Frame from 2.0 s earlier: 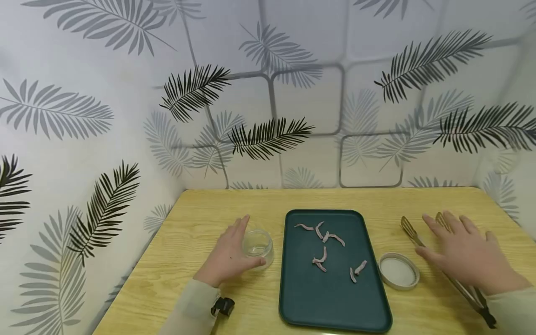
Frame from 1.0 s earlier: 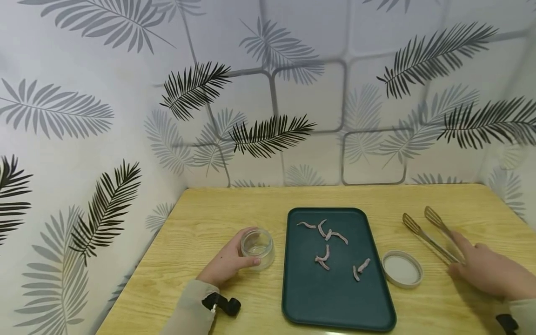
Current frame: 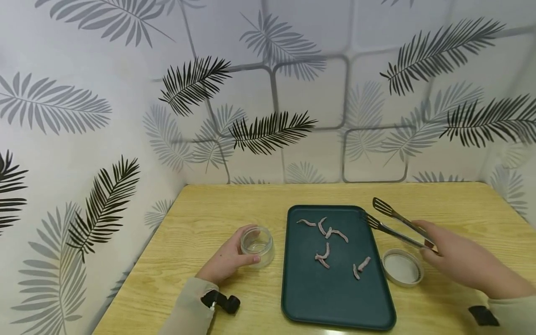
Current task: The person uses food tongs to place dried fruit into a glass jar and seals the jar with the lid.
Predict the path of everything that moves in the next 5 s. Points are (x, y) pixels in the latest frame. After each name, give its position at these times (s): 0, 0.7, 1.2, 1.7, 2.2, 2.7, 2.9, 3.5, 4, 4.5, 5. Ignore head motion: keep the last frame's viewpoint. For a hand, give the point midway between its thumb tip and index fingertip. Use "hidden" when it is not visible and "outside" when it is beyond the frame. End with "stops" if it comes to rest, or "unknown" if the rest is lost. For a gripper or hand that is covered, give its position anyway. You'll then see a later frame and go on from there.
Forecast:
metal food tongs: (412, 234) (356, 238) (347, 235) (346, 234) (347, 233) (343, 229) (334, 231) (305, 240) (308, 240) (334, 233) (355, 233)
dried fruit strip: (307, 222) (307, 222) (307, 222) (306, 222) (305, 219) (298, 213) (290, 215) (261, 230) (257, 247) stops
right hand: (403, 230) (356, 235) (343, 232) (341, 231) (343, 229) (341, 228) (333, 229) (309, 238) (310, 239) (334, 232) (352, 231)

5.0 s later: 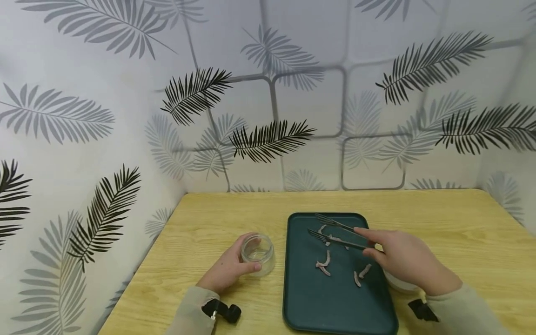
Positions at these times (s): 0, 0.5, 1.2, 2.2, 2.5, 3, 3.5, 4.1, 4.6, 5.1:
metal food tongs: (355, 238) (357, 244) (354, 241) (343, 249) (343, 250) (338, 243) (308, 243) (312, 240) (335, 240) (362, 243)
dried fruit strip: (321, 231) (319, 234) (309, 244) (300, 242) (300, 240) (292, 232) (260, 236) hidden hidden hidden
right hand: (352, 237) (352, 242) (351, 239) (343, 247) (342, 247) (337, 241) (313, 241) (315, 240) (337, 239) (361, 241)

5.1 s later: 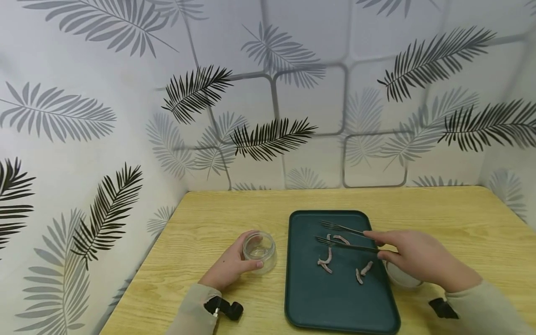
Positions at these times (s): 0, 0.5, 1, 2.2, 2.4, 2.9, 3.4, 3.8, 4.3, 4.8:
metal food tongs: (363, 241) (367, 243) (364, 240) (349, 240) (338, 239) (315, 242) (306, 243) (322, 240) (344, 239) (365, 241)
short dried fruit strip: (328, 238) (328, 238) (325, 238) (305, 232) (292, 230) (269, 234) (261, 244) hidden hidden hidden
right hand: (363, 239) (366, 241) (364, 239) (350, 239) (338, 238) (318, 239) (310, 241) (324, 239) (345, 239) (365, 240)

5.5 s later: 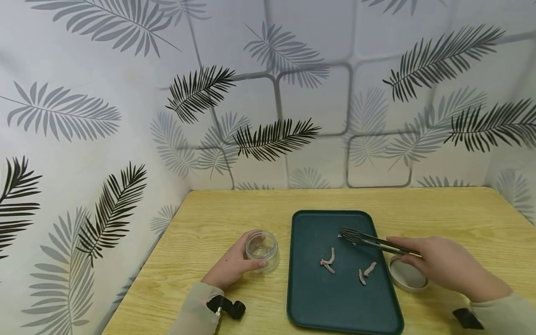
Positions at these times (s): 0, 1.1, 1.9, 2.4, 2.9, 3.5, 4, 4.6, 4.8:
metal food tongs: (385, 245) (388, 246) (383, 245) (362, 239) (321, 239) (312, 241) (335, 243) (366, 251) (373, 254)
dried fruit strip: (347, 238) (348, 239) (344, 236) (319, 229) (278, 233) (264, 243) hidden hidden hidden
right hand: (383, 244) (386, 245) (382, 245) (364, 238) (326, 237) (316, 238) (337, 240) (367, 247) (373, 249)

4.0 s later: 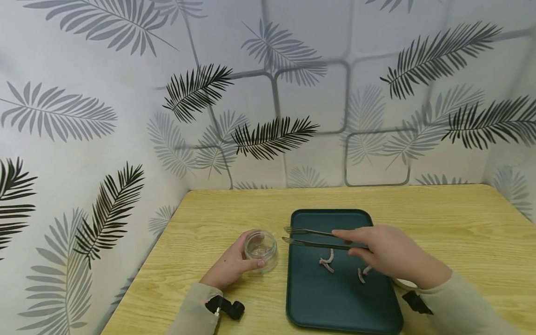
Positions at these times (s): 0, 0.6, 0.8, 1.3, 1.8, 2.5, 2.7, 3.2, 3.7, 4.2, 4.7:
metal food tongs: (333, 241) (364, 248) (371, 252) (371, 256) (370, 250) (344, 238) (331, 237) (306, 239) (314, 239) (335, 244) (360, 253)
curved dried fruit strip: (331, 258) (331, 258) (331, 258) (329, 254) (326, 244) (297, 230) (283, 230) (260, 237) hidden hidden hidden
short dried fruit strip: (328, 267) (328, 267) (328, 267) (328, 267) (320, 254) stops
right hand: (335, 238) (365, 245) (372, 247) (372, 252) (372, 248) (347, 237) (334, 236) (310, 235) (317, 235) (337, 241) (360, 250)

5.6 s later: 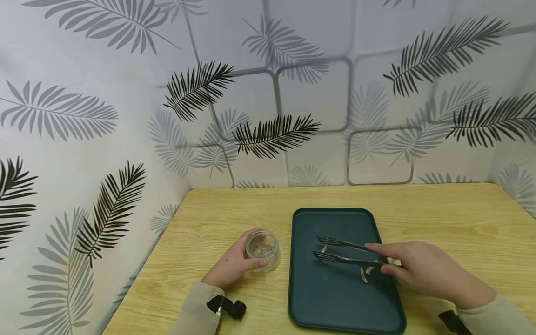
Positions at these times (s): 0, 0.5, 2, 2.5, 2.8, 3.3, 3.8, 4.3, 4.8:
metal food tongs: (363, 255) (360, 247) (305, 240) (309, 240) (322, 243) (343, 247) (366, 255) (391, 264) (410, 276)
short dried fruit strip: (323, 249) (318, 242) (260, 240) hidden hidden hidden hidden hidden hidden
right hand: (364, 251) (361, 245) (308, 235) (313, 237) (325, 240) (345, 242) (368, 249) (391, 259) (413, 269)

